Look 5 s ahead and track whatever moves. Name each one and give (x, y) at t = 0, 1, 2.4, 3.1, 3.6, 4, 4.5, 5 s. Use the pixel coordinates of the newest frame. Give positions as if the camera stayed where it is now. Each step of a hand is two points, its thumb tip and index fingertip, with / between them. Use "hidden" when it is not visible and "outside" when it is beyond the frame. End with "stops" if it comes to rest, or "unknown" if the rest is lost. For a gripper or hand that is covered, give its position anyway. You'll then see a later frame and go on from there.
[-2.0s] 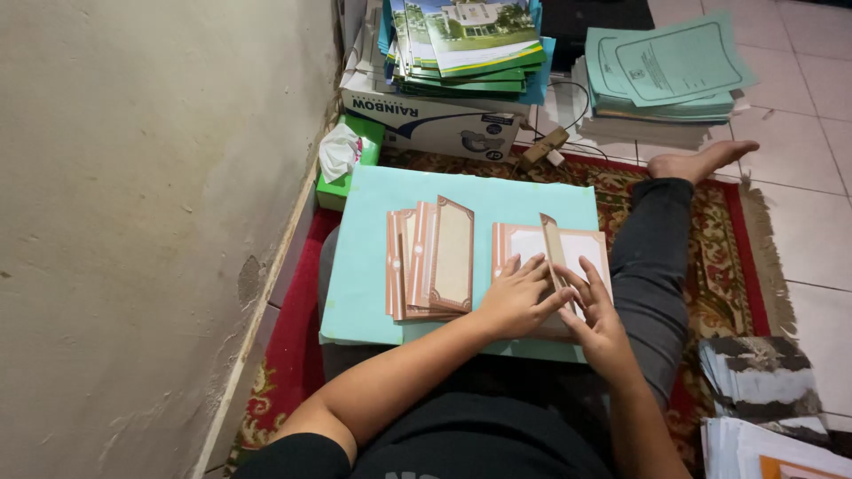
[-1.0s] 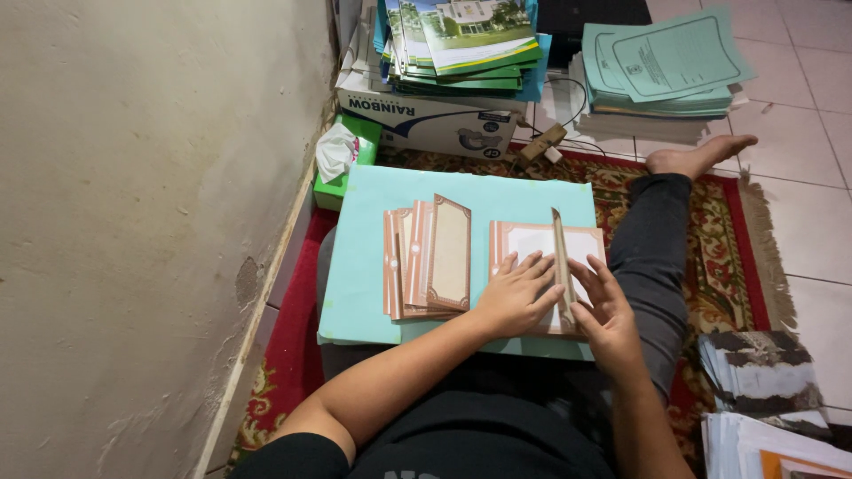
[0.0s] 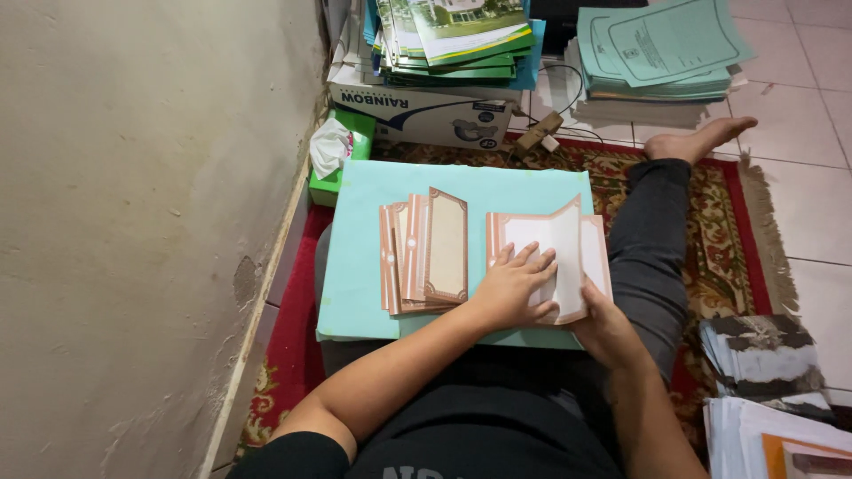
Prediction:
brown-bordered invitation card: (551, 266) (538, 264) (522, 268) stops
left hand: (552, 306)/(558, 264) (546, 301)/(553, 261) (541, 261)/(543, 227) (538, 262)/(537, 228) (538, 262)/(535, 227) (537, 262)/(535, 227) (550, 258)/(551, 230) (546, 255)/(542, 223)
right hand: (581, 279)/(559, 255) (557, 293)/(549, 270) (559, 286)/(548, 241) (557, 281)/(543, 240) (558, 278)/(547, 237) (554, 255)/(548, 219) (564, 320)/(556, 272) (560, 296)/(551, 253)

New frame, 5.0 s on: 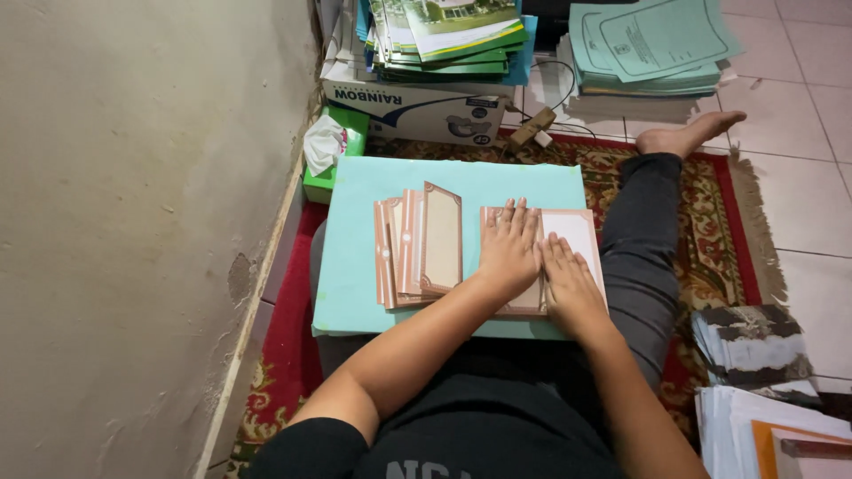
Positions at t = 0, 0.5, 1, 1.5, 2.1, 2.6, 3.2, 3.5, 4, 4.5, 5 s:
left hand: (537, 245)/(533, 214) (531, 258)/(525, 220) (531, 258)/(526, 222) (528, 257)/(524, 221) (540, 241)/(541, 213) (529, 264)/(521, 224) (529, 262)/(521, 223) (530, 258)/(524, 222) (543, 244)/(543, 212) (547, 273)/(554, 257) (499, 325)/(527, 302)
right hand: (552, 286)/(542, 244) (547, 267)/(533, 230) (550, 286)/(537, 248) (542, 245)/(532, 214) (559, 319)/(551, 274) (543, 249)/(532, 212) (548, 248)/(538, 211) (551, 272)/(542, 230) (553, 302)/(548, 268) (574, 257)/(561, 258) (559, 255)/(548, 256)

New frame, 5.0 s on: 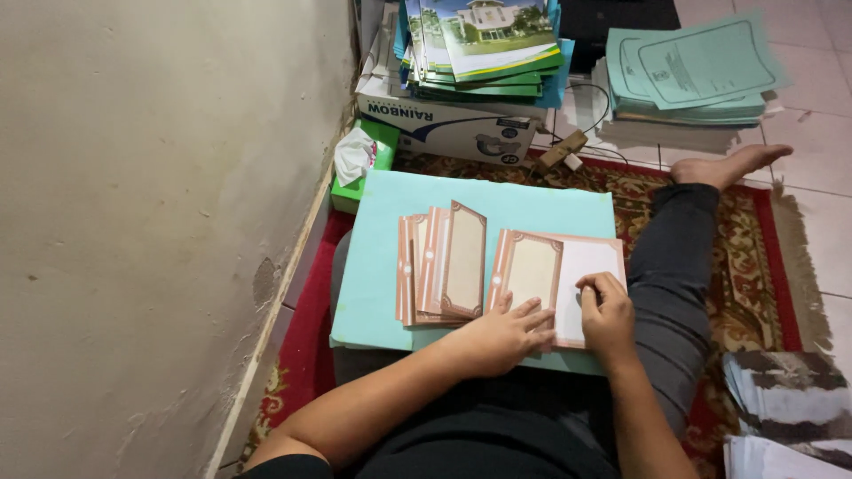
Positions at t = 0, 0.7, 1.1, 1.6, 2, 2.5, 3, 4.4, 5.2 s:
brown-bordered invitation card: (527, 286) (527, 286) (457, 270) (418, 289) (411, 294) hidden hidden hidden hidden
stack of folded brown invitation cards: (441, 266) (441, 266) (441, 271) (411, 284) (404, 287) (426, 278) (455, 268) (440, 270) (426, 273)
left hand: (522, 355)/(553, 334) (523, 327)/(545, 322) (457, 272)/(431, 226) (419, 262)/(378, 226) (391, 251)/(341, 231) (406, 256)/(394, 245) (443, 268)/(432, 263) (409, 269)/(411, 257) (412, 271)/(414, 275)
right hand: (588, 287)/(577, 287) (556, 290)/(557, 273) (474, 297)/(483, 267) (422, 281)/(438, 228) (413, 274)/(449, 229) (442, 270)/(439, 239) (486, 281)/(479, 258) (470, 266)/(467, 257) (442, 265)/(440, 267)

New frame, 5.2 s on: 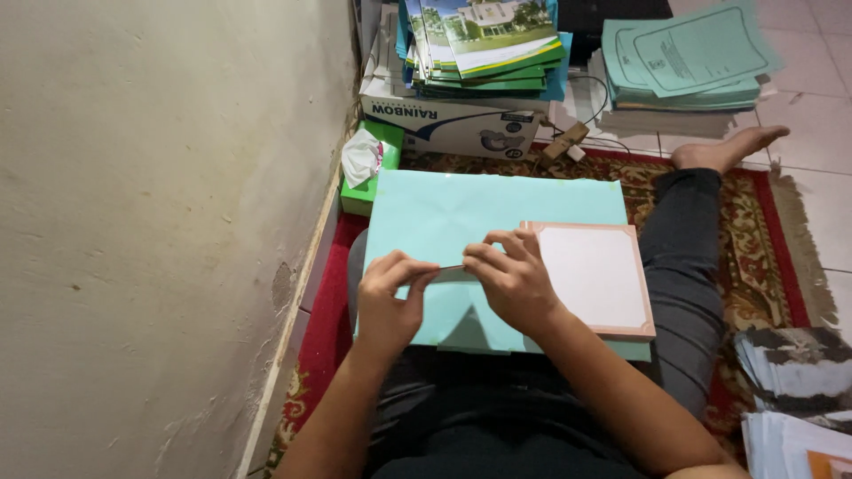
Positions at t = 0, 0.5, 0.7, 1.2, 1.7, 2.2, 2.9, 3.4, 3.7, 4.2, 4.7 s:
stack of folded brown invitation cards: (450, 269) (419, 264) (432, 267) (461, 276) (461, 272) (453, 212) (449, 205) stops
left hand: (439, 268)/(441, 271) (381, 258)/(385, 258) (382, 257)/(384, 258) (418, 260)/(422, 260) (390, 249)/(401, 246) (412, 211)/(397, 193) (480, 267)/(464, 258) (554, 369)/(535, 369) (590, 306)/(598, 275) (593, 316)/(597, 274) (592, 320)/(600, 284)
right hand: (465, 260)/(463, 263) (506, 256)/(510, 262) (507, 271)/(514, 227) (512, 269)/(506, 262) (512, 258)/(508, 247) (491, 207)/(491, 191) (541, 244)/(547, 212) (594, 300)/(641, 271) (596, 301)/(642, 266) (632, 279)/(635, 254) (625, 289)/(619, 265)

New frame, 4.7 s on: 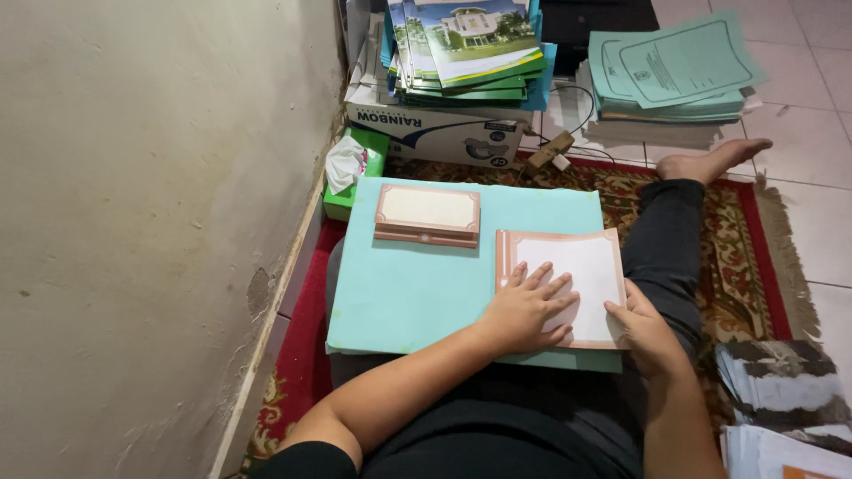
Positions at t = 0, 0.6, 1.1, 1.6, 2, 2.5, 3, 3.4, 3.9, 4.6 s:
brown-bordered invitation card: (560, 287) (555, 287) (556, 283) (558, 283) (557, 283) (559, 284) (559, 284) (568, 266) (564, 271) (557, 282)
left hand: (569, 331)/(577, 295) (563, 325)/(560, 283) (562, 322)/(561, 281) (566, 331)/(569, 285) (563, 324)/(557, 279) (566, 329)/(574, 296) (568, 331)/(573, 286) (562, 306)/(564, 268) (564, 318)/(566, 281) (566, 335)/(562, 283)
right hand: (604, 300)/(598, 276) (601, 301)/(601, 272) (600, 297)/(599, 268) (593, 308)/(588, 274) (605, 297)/(596, 277) (607, 299)/(601, 273) (600, 298)/(599, 275) (615, 287)/(618, 266) (612, 288)/(615, 263) (599, 302)/(587, 277)

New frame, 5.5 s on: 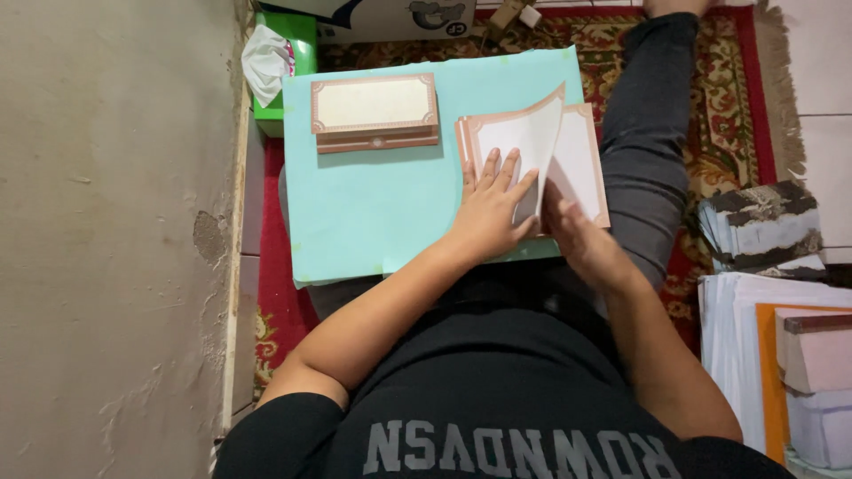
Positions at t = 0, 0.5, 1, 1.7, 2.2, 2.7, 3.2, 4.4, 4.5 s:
brown-bordered invitation card: (526, 173) (499, 170) (501, 182) stops
left hand: (532, 222)/(534, 173) (525, 177)/(530, 139) (527, 167)/(530, 132) (524, 164)/(521, 123) stops
right hand: (559, 176)/(541, 182) (524, 244)/(509, 191) (552, 217)/(538, 174) (538, 173)/(531, 132) (545, 207)/(529, 166) (549, 218)/(531, 178) (542, 166)/(528, 124) (548, 191)/(535, 146) (541, 168)/(530, 121)

